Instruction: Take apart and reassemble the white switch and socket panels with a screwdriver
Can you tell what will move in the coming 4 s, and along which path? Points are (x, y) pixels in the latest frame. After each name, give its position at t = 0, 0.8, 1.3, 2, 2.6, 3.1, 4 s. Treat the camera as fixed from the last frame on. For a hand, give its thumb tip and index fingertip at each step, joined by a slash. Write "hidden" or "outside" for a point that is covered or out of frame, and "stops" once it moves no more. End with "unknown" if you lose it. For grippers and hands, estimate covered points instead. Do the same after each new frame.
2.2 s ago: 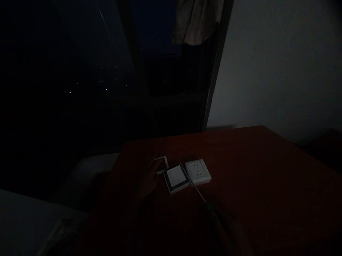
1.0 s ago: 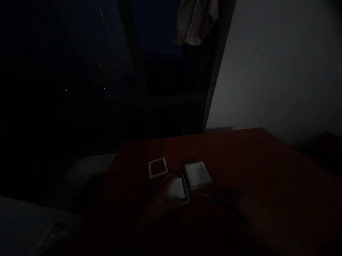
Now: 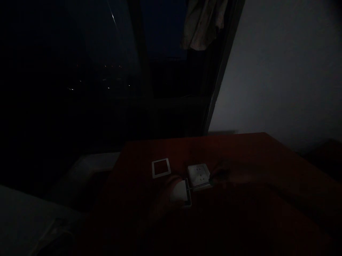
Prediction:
green-handled screwdriver: (215, 179) (219, 202) (217, 200) (210, 190) (204, 179) (211, 193) (226, 201)
white switch rocker: (182, 190) (179, 184) (159, 169) stops
white switch rocker: (175, 191) (172, 190) (172, 190) (174, 192) (174, 193) (175, 193) (166, 166)
left hand: (185, 205)/(184, 180) (178, 194)/(179, 175) (158, 173)/(162, 162) (174, 203)/(175, 181) (174, 205)/(177, 182) (175, 203)/(176, 182) (172, 188)/(171, 172)
right hand: (214, 180)/(216, 188) (220, 200)/(215, 206) (221, 203)/(211, 204) (214, 193)/(210, 199) (205, 182)/(203, 186) (210, 193)/(207, 198) (236, 210)/(223, 199)

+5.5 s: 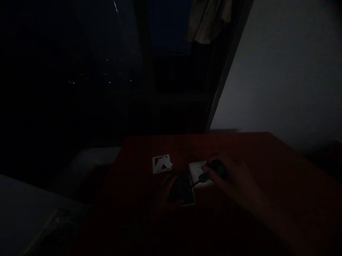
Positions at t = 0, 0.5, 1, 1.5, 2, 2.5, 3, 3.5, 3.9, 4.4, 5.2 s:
green-handled screwdriver: (208, 174) (197, 167) (197, 168) (198, 169) (196, 170) (199, 170) (197, 168) (197, 166) (201, 165) (202, 166) (205, 167)
switch base with dark face: (182, 191) (182, 190) (182, 190) (182, 190) (182, 189) (182, 189) (183, 189) (185, 187) (189, 185) (187, 187) (186, 187)
left hand: (180, 200)/(178, 176) (179, 199)/(177, 176) (179, 199)/(177, 176) (179, 198)/(177, 175) (178, 197)/(177, 175) (179, 197)/(177, 175) (184, 202)/(178, 175) (186, 199)/(180, 175) (192, 199)/(185, 173) (189, 202)/(183, 175) (183, 198)/(182, 175)
right hand: (205, 168)/(208, 166) (193, 159)/(198, 158) (191, 157)/(196, 157) (192, 159)/(196, 159) (191, 164)/(194, 161) (195, 163)/(197, 160) (196, 167)/(193, 158) (196, 166)/(189, 153) (197, 159)/(197, 153) (202, 167)/(194, 156) (203, 163)/(198, 154)

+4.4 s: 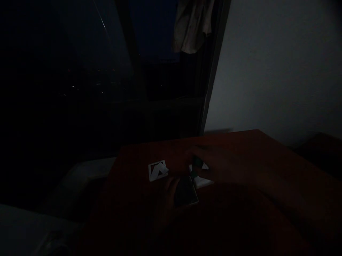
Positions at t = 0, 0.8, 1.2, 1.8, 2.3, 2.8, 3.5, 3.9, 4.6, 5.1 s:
green-handled screwdriver: (196, 168) (199, 169) (197, 171) (196, 168) (197, 168) (199, 168) (197, 170) (198, 170) (202, 170) (225, 168)
left hand: (188, 206)/(181, 179) (182, 203)/(179, 179) (183, 202)/(180, 179) (182, 202)/(180, 180) (183, 203)/(180, 180) (183, 203)/(180, 180) (182, 203)/(179, 180) (183, 202)/(180, 179) (183, 202)/(180, 180) (188, 193)/(190, 180)
right hand: (196, 168)/(188, 159) (196, 165)/(192, 157) (196, 167)/(191, 160) (198, 171)/(189, 157) (196, 166)/(193, 156) (195, 161)/(195, 156) (199, 173)/(192, 161) (200, 174)/(189, 158) (201, 170)/(197, 161) (236, 169)/(229, 161)

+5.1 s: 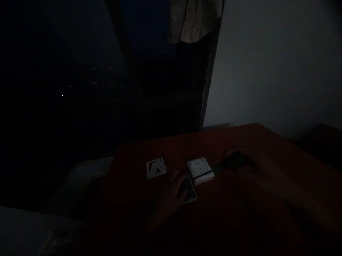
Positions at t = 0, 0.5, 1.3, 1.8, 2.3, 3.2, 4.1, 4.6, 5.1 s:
green-handled screwdriver: (222, 166) (235, 188) (229, 192) (229, 192) (233, 189) (201, 172) (194, 173) (172, 171) (177, 170)
left hand: (185, 191)/(188, 178) (188, 182)/(191, 184) (190, 182)/(190, 184) (152, 183)/(154, 182) (128, 192)/(131, 190) (179, 204)/(174, 178) (179, 204)/(174, 178) (181, 207)/(174, 178) (182, 205)/(175, 176)
right hand: (233, 166)/(226, 159) (248, 185)/(244, 179) (241, 189)/(237, 184) (241, 190)/(237, 184) (248, 188)/(243, 182) (205, 174)/(201, 167) (197, 173)/(192, 168) (166, 172)/(168, 166) (169, 159)/(177, 156)

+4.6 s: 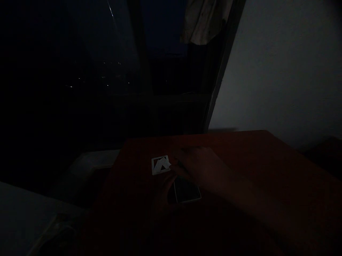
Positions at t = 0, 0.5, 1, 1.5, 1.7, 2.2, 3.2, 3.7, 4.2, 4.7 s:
right hand: (175, 168)/(176, 163) (178, 156)/(185, 154) (180, 175)/(171, 161) (179, 169)/(171, 157) (177, 163)/(180, 156) (180, 168)/(175, 158) (178, 164)/(183, 157) (176, 168)/(175, 159) (183, 166)/(173, 149) (183, 164)/(179, 152)

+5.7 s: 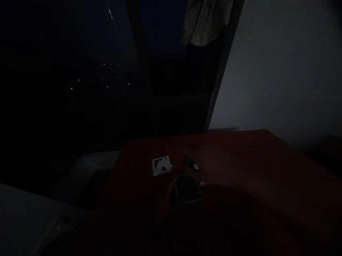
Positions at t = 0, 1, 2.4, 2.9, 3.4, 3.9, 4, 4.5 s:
green-handled screwdriver: (186, 167) (187, 168) (217, 185) (219, 189) (219, 188) (217, 182) (213, 177) (204, 176)
left hand: (186, 204)/(180, 176) (185, 204)/(179, 176) (179, 188)/(179, 191) unknown
right hand: (187, 167)/(180, 156) (188, 170)/(185, 157) (230, 181)/(228, 178) (229, 185)/(228, 182) (229, 185)/(227, 181) (226, 179)/(224, 175) (219, 176)/(217, 171) (206, 177)/(203, 171)

